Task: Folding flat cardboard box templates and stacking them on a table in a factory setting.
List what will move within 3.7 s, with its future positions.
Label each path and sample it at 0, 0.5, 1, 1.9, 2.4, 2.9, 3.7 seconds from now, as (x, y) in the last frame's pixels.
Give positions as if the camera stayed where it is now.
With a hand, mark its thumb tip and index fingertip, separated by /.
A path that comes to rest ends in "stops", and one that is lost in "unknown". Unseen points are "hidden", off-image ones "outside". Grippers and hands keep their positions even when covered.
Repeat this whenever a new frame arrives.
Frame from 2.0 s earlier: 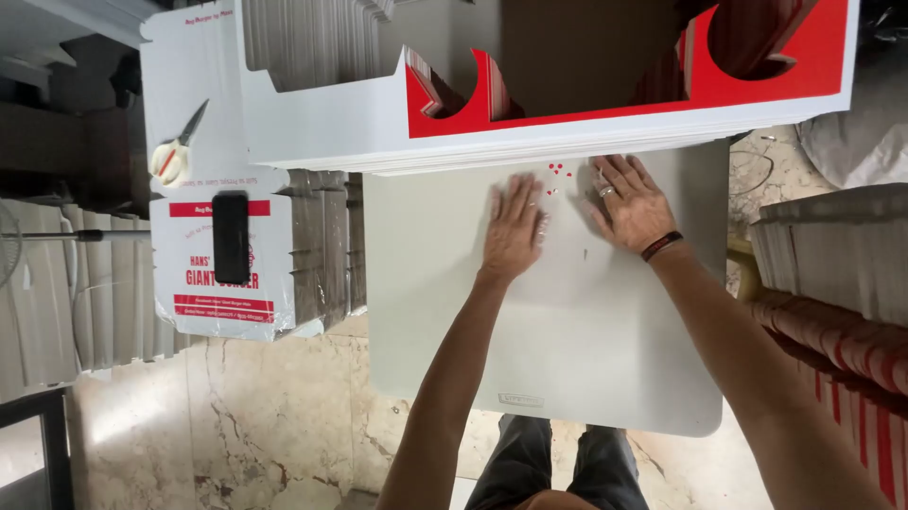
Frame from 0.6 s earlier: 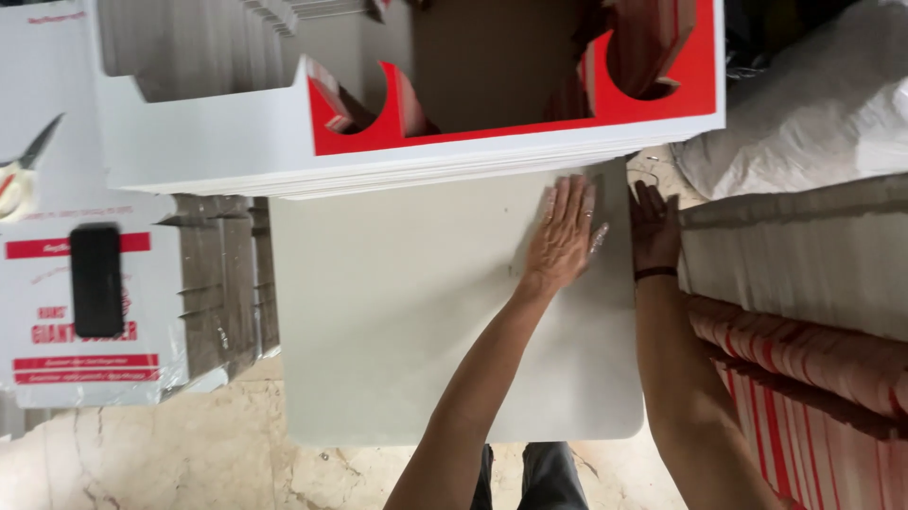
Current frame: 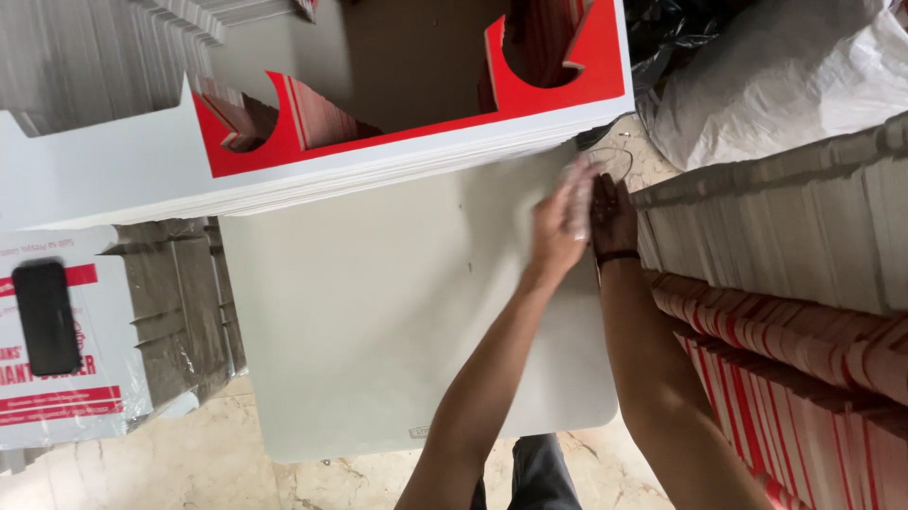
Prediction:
left hand: (588, 203)/(593, 168) (628, 271)/(622, 235) (535, 320)/(520, 279) (451, 385)/(390, 325) (463, 381)/(403, 318) (463, 367)/(411, 306) (407, 407)/(389, 365)
right hand: (613, 187)/(608, 178) (631, 204)/(609, 197) (627, 209)/(609, 208) outside unknown

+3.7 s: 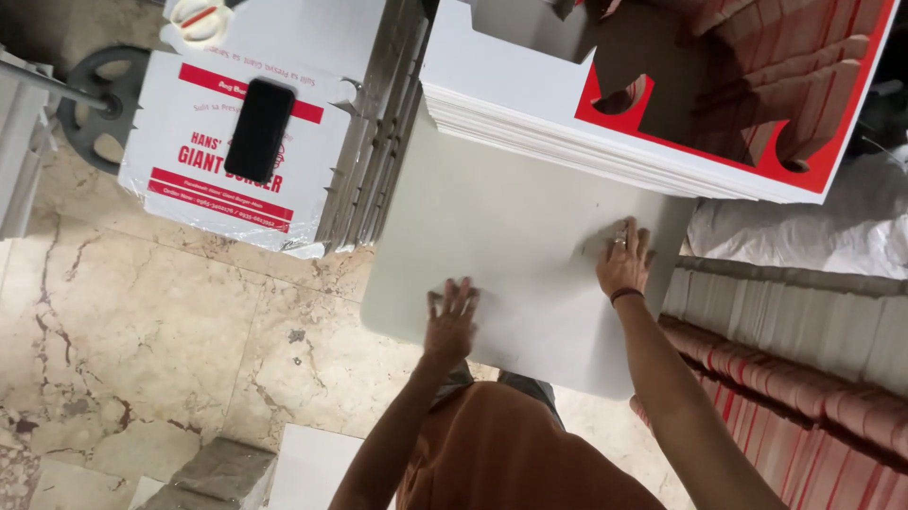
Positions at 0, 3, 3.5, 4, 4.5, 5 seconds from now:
right hand: (607, 246)/(616, 238) (351, 503)/(351, 505) (389, 503)/(400, 507) (407, 501)/(409, 502) (491, 507)/(496, 505) outside

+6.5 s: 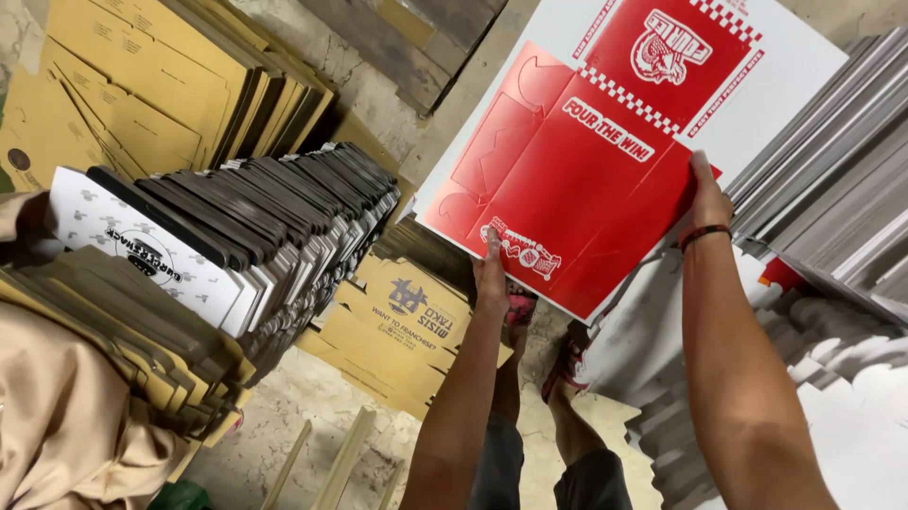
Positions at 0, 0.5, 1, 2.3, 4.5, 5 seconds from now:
stack of red and white box sheets: (610, 132) (612, 133) (611, 137) (576, 115) outside outside
left hand: (495, 225)/(486, 240) (485, 228)/(488, 251) (461, 230)/(490, 241) (472, 62)/(438, 71) outside outside
right hand: (688, 137)/(705, 181) (700, 155)/(712, 195) (758, 172)/(740, 171) (676, 164)/(641, 184) unknown

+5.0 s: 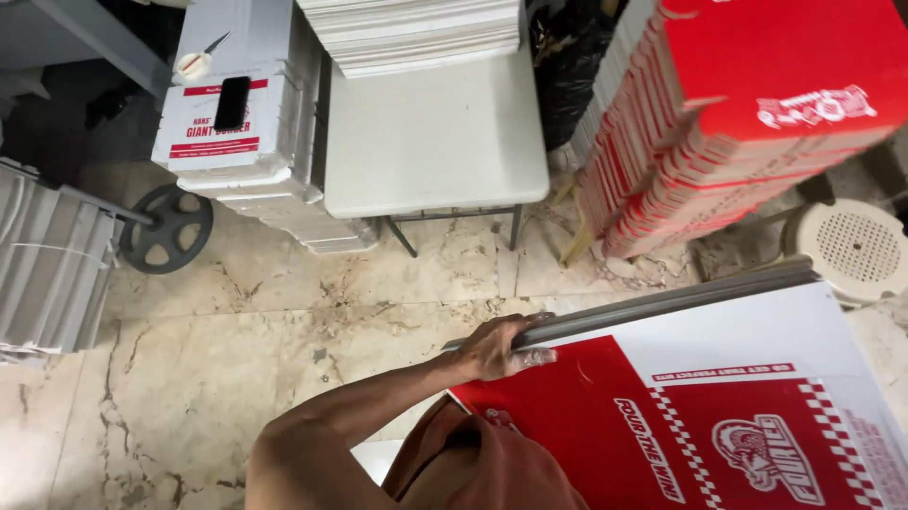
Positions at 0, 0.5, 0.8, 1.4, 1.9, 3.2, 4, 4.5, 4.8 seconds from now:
stack of red and white box sheets: (667, 425) outside outside outside outside outside outside outside outside
left hand: (554, 356)/(559, 334) (417, 179)/(425, 194) (419, 77)/(407, 109) (437, 89)/(421, 92) (344, 154)/(336, 156) (350, 190)/(338, 187) (352, 186)/(342, 191) (352, 201)/(338, 201) (351, 193)/(338, 201)

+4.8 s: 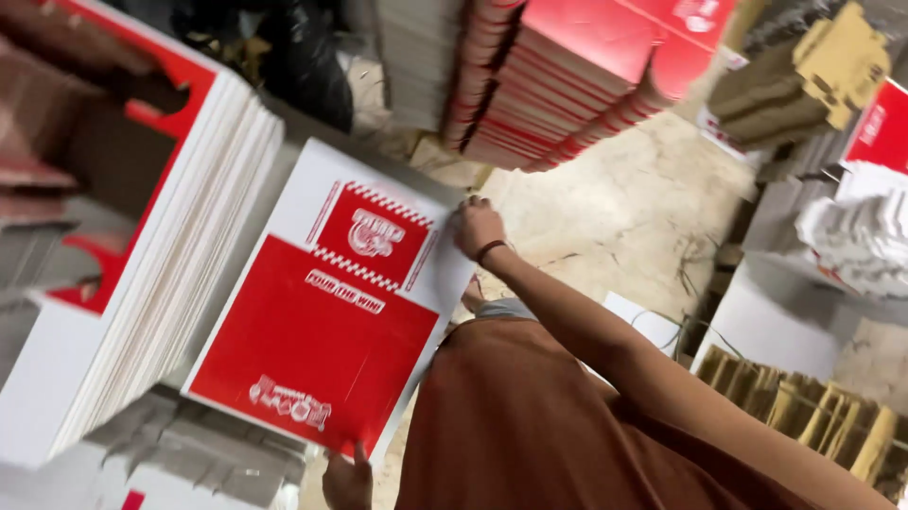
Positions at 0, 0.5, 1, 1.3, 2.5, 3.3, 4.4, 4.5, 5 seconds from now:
stack of red and white box sheets: (338, 300) (319, 318) (313, 326) (327, 346) (239, 333) stops
thin batch of red and white box sheets: hidden hidden hidden hidden (356, 311) (322, 405) (389, 326) stops
left hand: (355, 437)/(346, 447) (368, 418)/(346, 437) (372, 412)/(360, 434) (378, 405)/(355, 431) (338, 455)/(337, 450) outside (404, 480)/(380, 474) (404, 477)/(372, 482) (458, 268)/(416, 231)
right hand: (463, 228)/(462, 217) (451, 227)/(475, 207) (463, 217)/(465, 197) (468, 217)/(476, 201) (479, 274)/(470, 267) (429, 172)/(442, 191) (513, 251)/(518, 248) (517, 246)/(515, 246) (490, 265)/(487, 263)

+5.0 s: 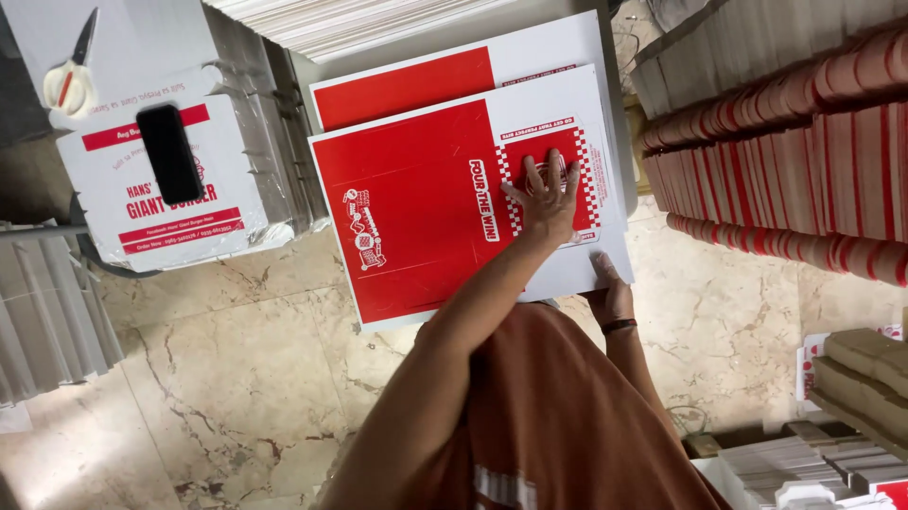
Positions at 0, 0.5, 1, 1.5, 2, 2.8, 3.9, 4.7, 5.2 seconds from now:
thin batch of red and white box sheets: (471, 203) (473, 202) (477, 207) (474, 203) (480, 176) (485, 173) (485, 189) (485, 190) (478, 182)
left hand: (567, 226)/(575, 166) (551, 215)/(585, 163) (557, 174)/(588, 159) (532, 218)/(556, 169) (501, 242)/(543, 207) (520, 248)/(546, 207) (418, 294)/(442, 241) (394, 249)/(440, 208) (399, 249)/(428, 205)
right hand: (599, 251)/(594, 247) (612, 190)/(605, 213) (579, 115)/(591, 134) (503, 139)/(547, 147) (672, 240)/(662, 248) (536, 254)/(541, 254) (478, 286)/(471, 297) (399, 302)/(413, 294) (410, 304)/(411, 296)

